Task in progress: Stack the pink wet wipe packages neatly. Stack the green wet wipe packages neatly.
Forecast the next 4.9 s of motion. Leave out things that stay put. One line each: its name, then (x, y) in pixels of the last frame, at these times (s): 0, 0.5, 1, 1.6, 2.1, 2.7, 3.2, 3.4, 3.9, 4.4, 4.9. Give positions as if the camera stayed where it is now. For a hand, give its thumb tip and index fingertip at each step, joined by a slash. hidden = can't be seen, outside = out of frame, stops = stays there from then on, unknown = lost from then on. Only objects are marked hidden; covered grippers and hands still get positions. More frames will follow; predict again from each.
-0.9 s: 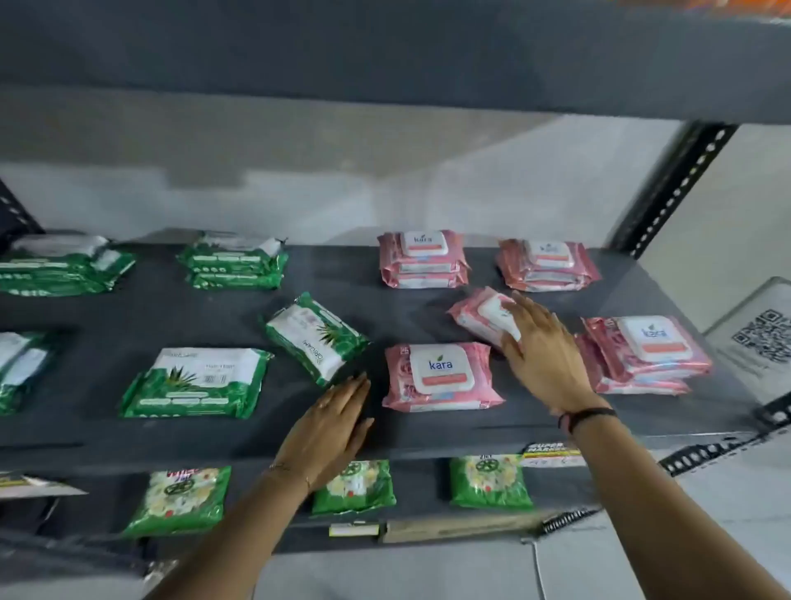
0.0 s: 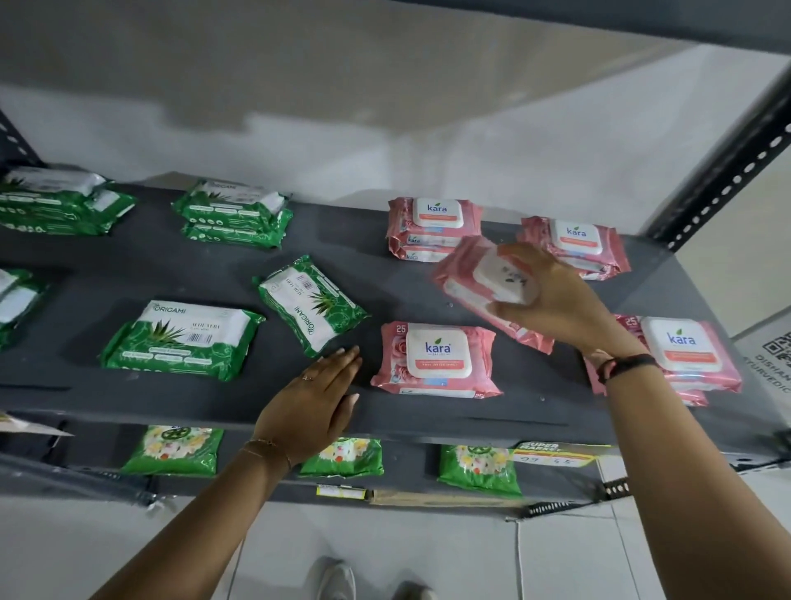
pink Kara wet wipe pack: (494, 292) (437, 343) (447, 343) (434, 343) (435, 340) (427, 338) stops
green Origami wet wipe pack: (310, 304) (310, 304) (310, 304) (310, 304) (310, 304) (310, 304) (290, 291) (190, 285) (160, 326) (158, 327) (170, 327)
left hand: (360, 378)/(350, 364) (360, 377)/(350, 366) (358, 387)/(351, 369) (361, 379)/(351, 367) (353, 393)/(351, 370) (128, 337)/(140, 324) (121, 363)/(125, 336) (118, 362)/(125, 338) (118, 364)/(122, 352) (114, 364)/(126, 338) (116, 366)/(134, 333)
right hand: (491, 307)/(495, 250) (438, 376)/(416, 314) (504, 333)/(430, 295) (447, 379)/(431, 296) (434, 380)/(434, 289) (278, 303)/(299, 258) (258, 309)/(283, 263) (170, 318)/(170, 259) (138, 345)/(130, 295) (206, 303)/(127, 279) (149, 361)/(180, 289)

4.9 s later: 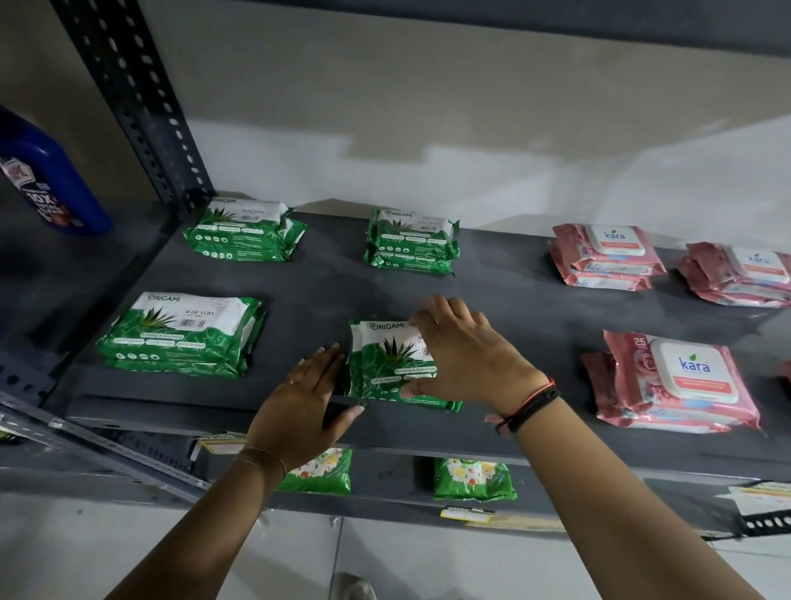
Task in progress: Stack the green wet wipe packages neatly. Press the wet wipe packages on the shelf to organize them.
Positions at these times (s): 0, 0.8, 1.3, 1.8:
left hand: (367, 396)/(343, 359) (365, 413)/(345, 346) (441, 310)/(413, 266) (468, 338)/(425, 320)
right hand: (402, 392)/(411, 320) (407, 389)/(407, 305) (632, 321)/(629, 294) (651, 351)/(635, 315)

